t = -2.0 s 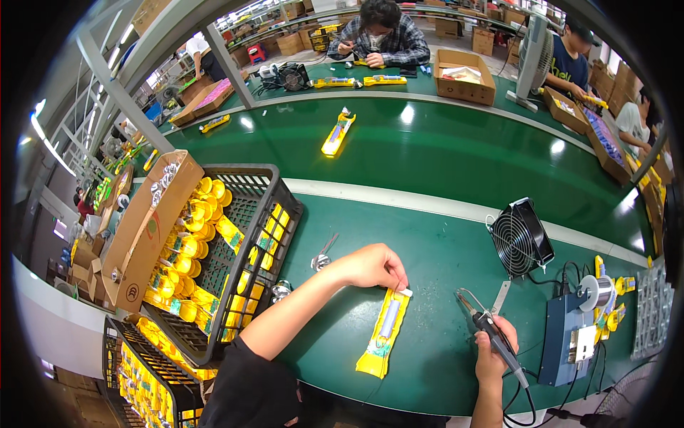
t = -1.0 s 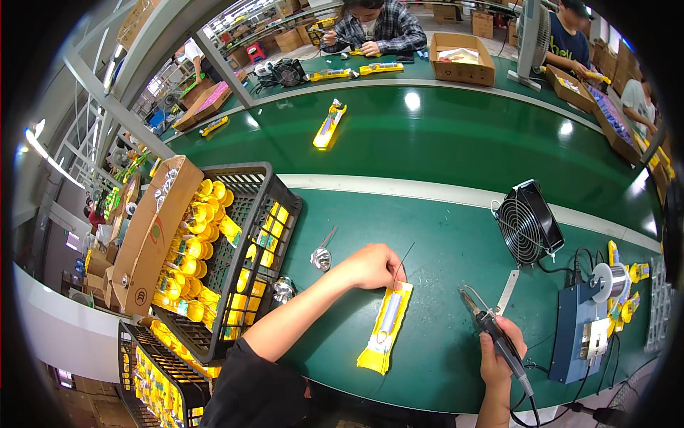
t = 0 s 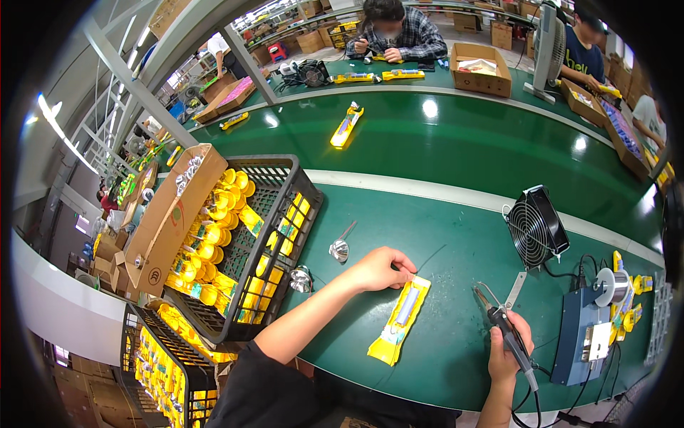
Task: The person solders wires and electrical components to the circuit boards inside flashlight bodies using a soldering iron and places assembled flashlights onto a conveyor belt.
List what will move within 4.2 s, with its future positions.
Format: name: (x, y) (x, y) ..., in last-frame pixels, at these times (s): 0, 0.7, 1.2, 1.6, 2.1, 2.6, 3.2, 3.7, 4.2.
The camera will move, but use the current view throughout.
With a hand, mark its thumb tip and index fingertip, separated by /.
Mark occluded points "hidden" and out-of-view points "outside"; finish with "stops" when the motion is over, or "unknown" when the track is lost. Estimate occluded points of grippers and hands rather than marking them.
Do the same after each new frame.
soldering iron: (509, 334) (511, 327) (511, 329) (510, 326) (522, 332) (542, 329) (547, 331) (468, 376) (468, 377)
silver reflector with wires: (339, 250) (339, 250) (339, 250) (339, 250) (339, 250) (339, 250) (342, 301) (346, 348) (336, 347)
left hand: (412, 275)/(413, 273) (415, 280)/(413, 278) (414, 279)/(414, 277) (414, 277)/(413, 274) (383, 298)/(382, 289) (395, 342)/(385, 311) (351, 235)/(346, 237) (337, 329)/(344, 330) (350, 344)/(353, 341)
right hand: (496, 330)/(510, 313) (500, 326)/(515, 310) (498, 329)/(516, 313) (496, 325)/(512, 310) (516, 328)/(530, 314) (549, 331)/(550, 321) (555, 337)/(555, 322) (454, 383)/(476, 369) (459, 380)/(476, 371)

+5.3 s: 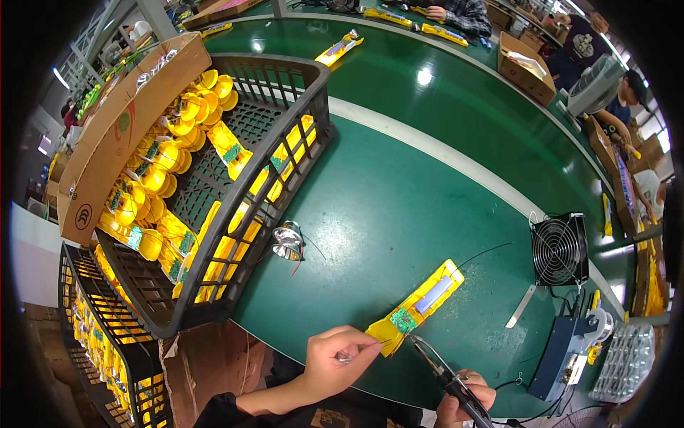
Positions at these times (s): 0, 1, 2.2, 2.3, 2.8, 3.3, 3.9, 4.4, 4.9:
soldering iron: (454, 387) (441, 376) (444, 379) (444, 379) (445, 379) (444, 378) (448, 387) (453, 392) (450, 385)
left hand: (376, 348)/(373, 345) (384, 334)/(377, 334) (387, 329)/(381, 330) (387, 329)/(381, 329) (387, 330)/(382, 330) (387, 329)/(382, 329) (386, 330)/(383, 328) (381, 361)/(387, 351) (382, 342)/(382, 338)
right hand: (440, 400)/(464, 386) (420, 395)/(452, 382) (426, 385)/(447, 383) (426, 386)/(448, 383) (422, 390)/(456, 380) (421, 388)/(455, 379) (444, 404)/(454, 395) (440, 412)/(470, 397) (430, 400)/(458, 388)

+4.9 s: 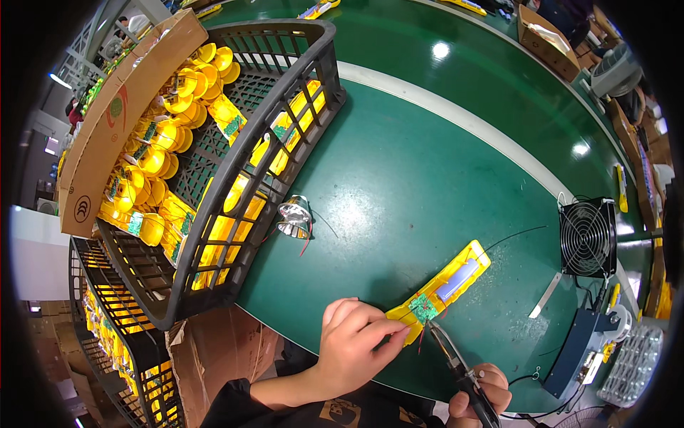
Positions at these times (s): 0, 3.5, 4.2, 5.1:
yellow flashlight body: (438, 294) (438, 294) (438, 294) (412, 340)
soldering iron: (468, 382) (467, 379) (484, 394) (567, 394)
left hand: (398, 331)/(399, 327) (405, 325)/(401, 327) (393, 326)/(394, 319) (420, 332)/(444, 330)
right hand: (446, 397)/(476, 385) (447, 391)/(481, 381) (474, 415)/(498, 400) (572, 410)/(572, 398)

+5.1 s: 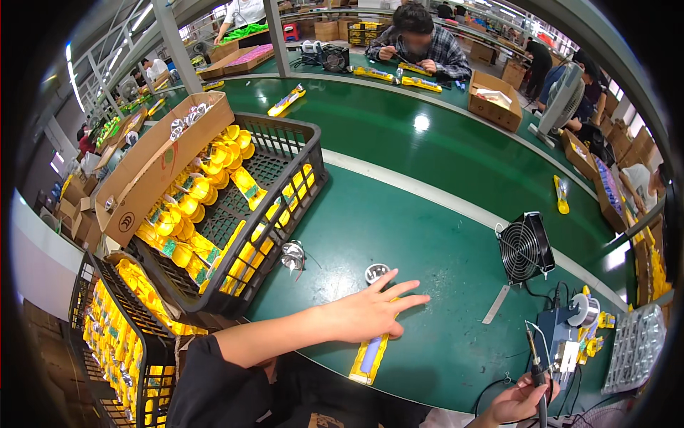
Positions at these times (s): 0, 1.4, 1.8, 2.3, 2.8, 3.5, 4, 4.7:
yellow flashlight body: (377, 337) (378, 330) (377, 332) (379, 331) (375, 333) (356, 332) (358, 334) (363, 336)
soldering iron: (538, 374) (469, 342) (466, 343) (466, 343) (465, 343) (464, 343) (463, 344) (440, 361)
left hand: (382, 331)/(401, 328) (382, 341)/(381, 325) (381, 340)/(380, 327) (378, 338)/(376, 331) (375, 338)/(374, 321) (356, 340)/(359, 323) (359, 351)/(362, 343) (363, 349)/(356, 346)
right hand: (548, 386)/(546, 378) (471, 345)/(480, 338) (469, 345)/(479, 339) (468, 346)/(479, 339) (467, 345)/(478, 339) (467, 345)/(476, 338) (465, 349)/(478, 342) (436, 368)/(457, 357)

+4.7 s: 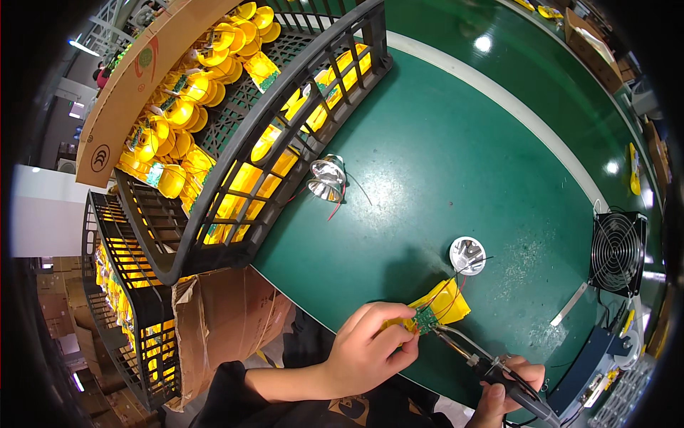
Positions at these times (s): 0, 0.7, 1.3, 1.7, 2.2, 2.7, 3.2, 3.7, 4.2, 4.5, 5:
yellow flashlight body: (415, 319) (418, 317) (418, 316) (417, 317) (417, 317) (410, 318) (402, 307) stops
soldering iron: (498, 374) (494, 373) (493, 372) (493, 372) (494, 373) (506, 376) (520, 374) (518, 369) (504, 373) (493, 371) (491, 368)
left hand: (410, 336)/(404, 336) (410, 332)/(406, 336) (409, 334)/(407, 336) (409, 335)/(406, 336) (409, 335)/(406, 336) (409, 332)/(410, 329) (335, 342)/(349, 341) (361, 374)/(367, 372) (400, 330)/(403, 327) stops
right hand: (493, 388)/(515, 371) (482, 387)/(506, 370) (483, 388)/(507, 370) (482, 389)/(506, 371) (486, 392)/(510, 372) (504, 390)/(523, 372) (524, 390)/(535, 371) (522, 385)/(534, 365) (507, 389)/(523, 370) (483, 386)/(506, 368) (483, 380)/(506, 364)

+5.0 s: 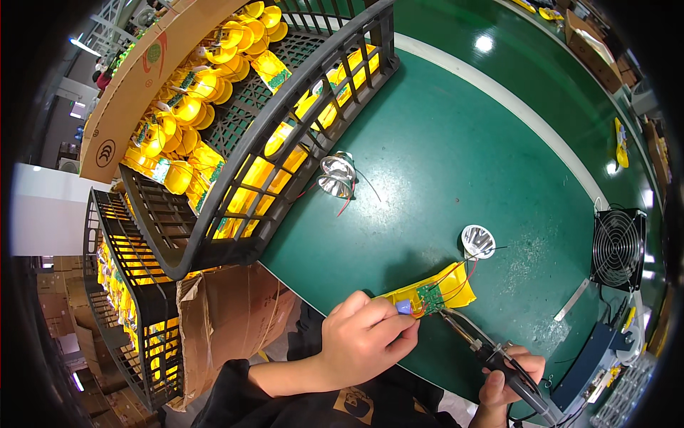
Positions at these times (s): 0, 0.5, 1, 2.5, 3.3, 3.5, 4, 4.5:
soldering iron: (498, 362) (498, 362) (497, 362) (497, 362) (523, 366) (528, 368) (534, 366) (498, 365)
left hand: (406, 323)/(408, 319) (406, 322)/(409, 319) (408, 323)/(407, 321) (407, 321)/(411, 319) (405, 324)/(412, 319) (399, 327)/(400, 326) (400, 337)/(396, 329) (414, 326)/(411, 321)
right hand: (490, 374)/(512, 358) (490, 373)/(512, 360) (489, 374)/(511, 360) (489, 377)/(513, 360) (527, 385)/(538, 365) (533, 383)/(541, 364) (541, 378)/(547, 357) (489, 367)/(509, 355)

